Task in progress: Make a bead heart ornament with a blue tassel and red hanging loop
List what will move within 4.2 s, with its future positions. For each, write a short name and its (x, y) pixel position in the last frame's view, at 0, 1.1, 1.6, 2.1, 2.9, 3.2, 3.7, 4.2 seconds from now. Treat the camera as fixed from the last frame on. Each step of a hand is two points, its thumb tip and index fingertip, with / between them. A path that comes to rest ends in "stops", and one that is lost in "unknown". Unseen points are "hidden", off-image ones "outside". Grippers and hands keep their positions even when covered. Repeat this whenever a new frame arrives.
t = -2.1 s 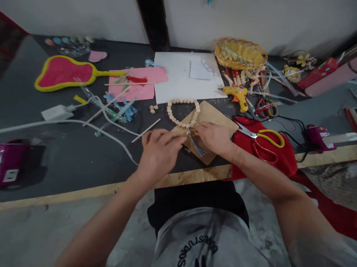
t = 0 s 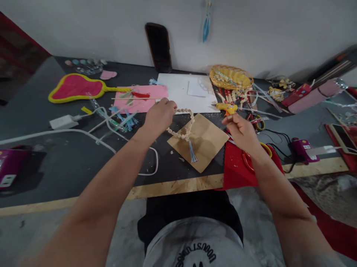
bead heart ornament with blue tassel: (181, 125) (159, 98) (165, 126) (186, 141) (181, 136) stops
brown cardboard square: (199, 142) (195, 133) (183, 135) stops
left hand: (172, 111)/(176, 110) (132, 73)/(140, 62) (140, 104)/(141, 93) (174, 129)/(179, 125) (174, 125)/(178, 122) (173, 125)/(177, 119) (174, 142)/(184, 136) (175, 145)/(185, 140)
right hand: (228, 123)/(222, 124) (198, 155)/(197, 156) (199, 137)/(193, 135) unknown

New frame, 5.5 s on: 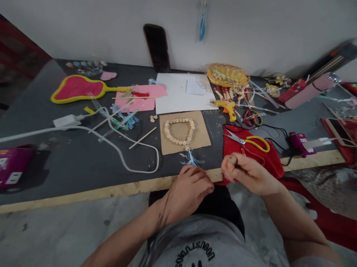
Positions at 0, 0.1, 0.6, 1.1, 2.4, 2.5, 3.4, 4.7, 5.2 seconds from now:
left hand: (211, 185)/(212, 190) (210, 185)/(213, 192) (210, 184)/(219, 174) (200, 163)/(205, 167) (200, 81)/(203, 88) (203, 85)/(204, 91) (189, 102)/(190, 106) (200, 151)/(201, 151) (200, 151)/(203, 149)
right hand: (229, 169)/(233, 175) (226, 156)/(228, 160) (208, 203)/(207, 212) (213, 125)/(212, 123) (197, 89)/(198, 90) (202, 78)/(204, 78) (181, 90)/(195, 110) (196, 129)/(194, 130) (196, 129)/(196, 131)

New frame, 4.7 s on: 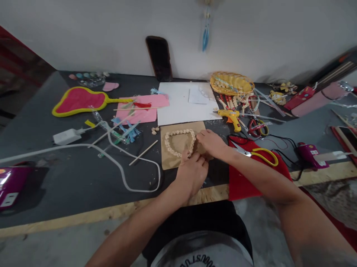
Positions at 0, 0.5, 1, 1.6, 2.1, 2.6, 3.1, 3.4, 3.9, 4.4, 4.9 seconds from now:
bead heart ornament with blue tassel: (181, 143) (180, 144) (181, 143) (189, 153) (189, 153) (189, 153) (189, 153) (189, 153) (189, 153) (177, 146) (172, 144)
left hand: (204, 164)/(205, 164) (203, 165)/(207, 162) (203, 165)/(207, 163) (206, 145)/(204, 135) (180, 132)/(183, 136) (206, 148)/(206, 148) (204, 138)/(200, 143) (199, 146)/(190, 150) (172, 158)/(170, 155) (158, 149)/(164, 137) (166, 129)/(166, 131)
right hand: (200, 141)/(198, 141) (200, 141)/(200, 142) (208, 132)/(204, 134) (218, 122)/(206, 128) (231, 132)/(206, 142) (221, 133)/(204, 151) (208, 131)/(195, 151) (197, 149)/(205, 160) (197, 147)/(197, 152) (178, 160)/(181, 155) (184, 147)/(185, 146)

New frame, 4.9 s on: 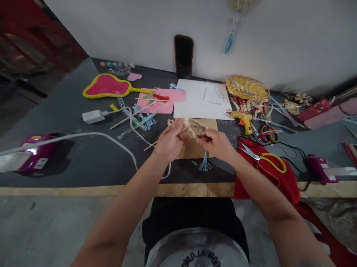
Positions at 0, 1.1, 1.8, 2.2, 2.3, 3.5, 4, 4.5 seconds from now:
bead heart ornament with blue tassel: (195, 131) (190, 135) (194, 134) (196, 135) (198, 134) (199, 135) (202, 131) (204, 130)
left hand: (184, 121)/(184, 123) (185, 119)/(195, 123) (188, 121)/(195, 125) (188, 125)/(192, 124) (189, 126)/(192, 125) (190, 130)/(193, 126) (187, 126)/(193, 122) (189, 126)/(193, 121)
right hand: (197, 141)/(198, 140) (204, 129)/(201, 133) (206, 128)/(206, 132) (210, 147)/(208, 147) (208, 142)/(206, 141) (225, 138)/(232, 149) (210, 145)/(207, 145) (223, 126)/(224, 129)

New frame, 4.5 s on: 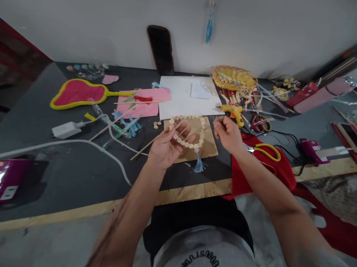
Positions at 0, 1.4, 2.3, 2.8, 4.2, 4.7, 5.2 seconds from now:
bead heart ornament with blue tassel: (188, 133) (193, 135) (183, 127) (183, 129) (183, 135) stops
left hand: (176, 128)/(179, 122) (177, 130)/(182, 122) (165, 125)/(170, 117) (167, 126)/(172, 119) unknown
right hand: (213, 123)/(214, 126) (213, 115)/(215, 123) (202, 141)/(200, 142) (197, 167)/(198, 168) (199, 185)/(200, 187) (196, 145)/(196, 148) (194, 146)/(196, 148)

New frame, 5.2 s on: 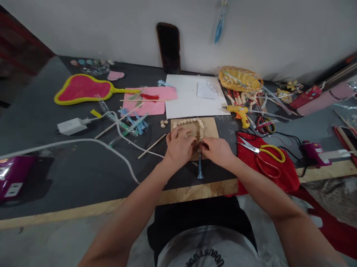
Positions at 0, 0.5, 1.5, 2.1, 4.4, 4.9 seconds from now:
left hand: (192, 144)/(195, 143) (193, 145)/(196, 143) (194, 144)/(197, 139) (203, 156)/(205, 153) (90, 186)/(94, 188) unknown
right hand: (200, 145)/(202, 148) (208, 141)/(208, 143) (221, 133)/(223, 140) (255, 124)/(247, 121) (209, 160)/(200, 160) (203, 166)/(199, 165)

